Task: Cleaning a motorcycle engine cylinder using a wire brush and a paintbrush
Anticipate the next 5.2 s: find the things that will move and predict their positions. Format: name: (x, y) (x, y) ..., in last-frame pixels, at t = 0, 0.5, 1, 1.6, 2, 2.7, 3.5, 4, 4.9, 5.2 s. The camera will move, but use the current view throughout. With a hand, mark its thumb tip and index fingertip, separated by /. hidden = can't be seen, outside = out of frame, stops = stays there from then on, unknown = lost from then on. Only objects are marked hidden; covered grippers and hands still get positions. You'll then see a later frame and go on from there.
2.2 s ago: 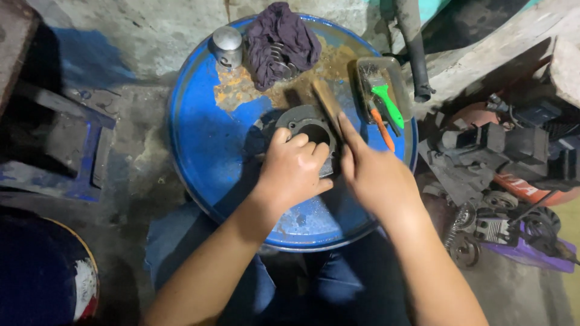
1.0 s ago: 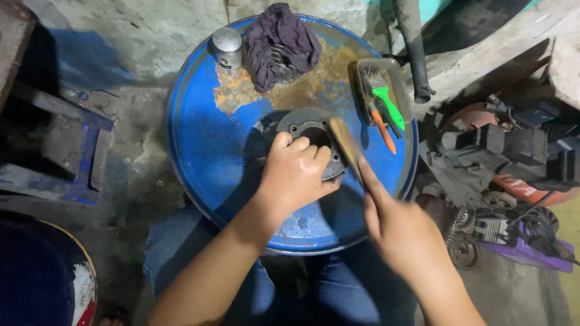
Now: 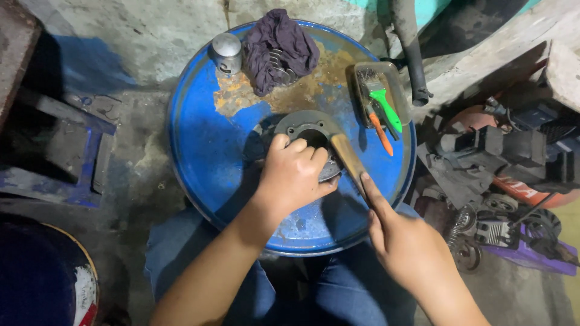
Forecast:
wooden-handled wire brush: (354, 168) (326, 112) (345, 142) (355, 166) (330, 125) (346, 151) (355, 155) (337, 122) (337, 129) (357, 165)
left hand: (336, 173)/(317, 166) (333, 178)/(315, 166) (338, 174)/(316, 168) (339, 173)/(317, 166) (324, 177)/(317, 168) (339, 169)/(317, 165) stops
right hand: (373, 219)/(362, 178) (341, 152)/(328, 119) (360, 187)/(353, 143) (369, 215)/(362, 170) (341, 166)/(335, 126) (364, 197)/(354, 159) (371, 202)/(363, 160) (351, 161)/(344, 123) (359, 172)/(345, 137) (379, 213)/(364, 174)

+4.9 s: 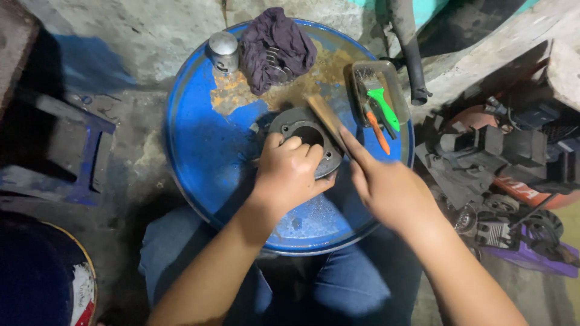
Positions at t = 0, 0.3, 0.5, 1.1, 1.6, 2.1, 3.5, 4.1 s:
wooden-handled wire brush: (333, 127) (353, 163) (323, 118) (358, 166) (320, 107) (339, 137) (353, 162) (332, 131)
right hand: (354, 170)/(341, 135) (375, 211)/(360, 172) (342, 157)/(330, 126) (379, 215)/(369, 172) (339, 145)/(328, 108) (357, 180)/(348, 139) (375, 212)/(365, 168) (354, 170)/(339, 138)

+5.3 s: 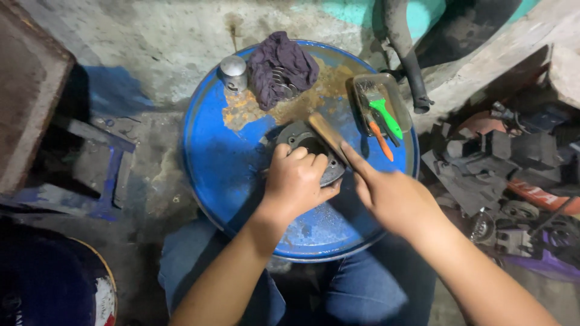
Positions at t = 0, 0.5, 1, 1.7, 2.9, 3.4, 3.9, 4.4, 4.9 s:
wooden-handled wire brush: (337, 143) (356, 159) (312, 111) (334, 142) (327, 126) (338, 140) (356, 163) (316, 115) (365, 175)
right hand: (357, 181)/(343, 151) (381, 201)/(365, 169) (327, 141)/(316, 117) (351, 180)/(342, 145) (344, 160)/(329, 130) (356, 179)/(347, 142) (378, 208)/(365, 167) (335, 147)/(322, 122) (389, 220)/(375, 186)

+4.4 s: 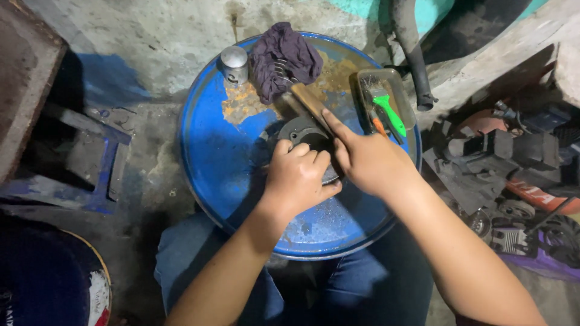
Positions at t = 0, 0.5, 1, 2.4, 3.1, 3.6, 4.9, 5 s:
wooden-handled wire brush: (319, 111) (368, 173) (328, 116) (351, 157) (366, 170) (321, 115) (361, 166) (347, 145)
right hand: (338, 144)/(324, 119) (392, 220)/(377, 185) (346, 151)/(333, 122) (373, 201)/(362, 160) (392, 218)/(376, 183) (343, 151)/(328, 122) (380, 213)/(371, 172) (365, 188)/(356, 148)

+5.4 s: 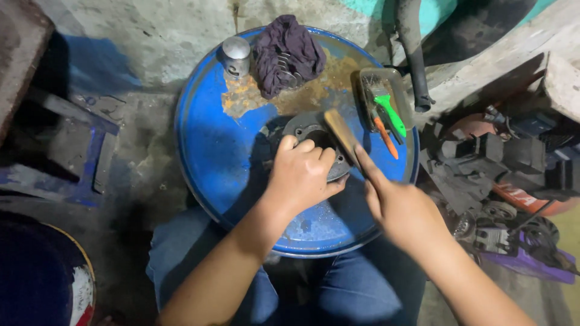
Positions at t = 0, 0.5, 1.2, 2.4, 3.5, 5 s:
wooden-handled wire brush: (349, 143) (329, 116) (351, 146) (340, 123) (369, 166) (340, 122)
right hand: (370, 190)/(358, 153) (347, 154)/(332, 124) (371, 190)/(360, 150) (359, 160)/(346, 130) (394, 213)/(379, 170) (359, 159)/(343, 128)

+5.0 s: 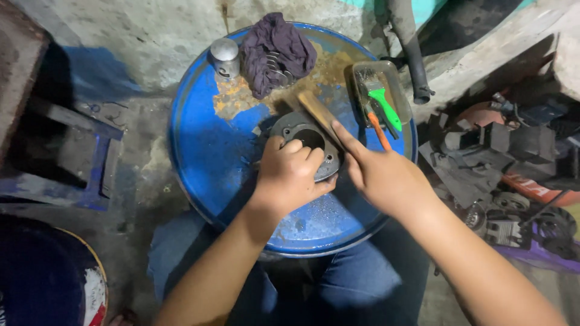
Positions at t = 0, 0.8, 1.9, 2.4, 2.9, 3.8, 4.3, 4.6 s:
wooden-handled wire brush: (326, 120) (333, 123) (360, 169) (306, 105) (357, 165) (361, 177) (325, 117) (359, 180)
right hand: (346, 158)/(331, 126) (352, 161)/(335, 129) (387, 217)/(371, 174) (328, 144)/(313, 114) (383, 211)/(367, 173) (383, 230)/(372, 184) (342, 157)/(331, 118) (380, 230)/(369, 185)

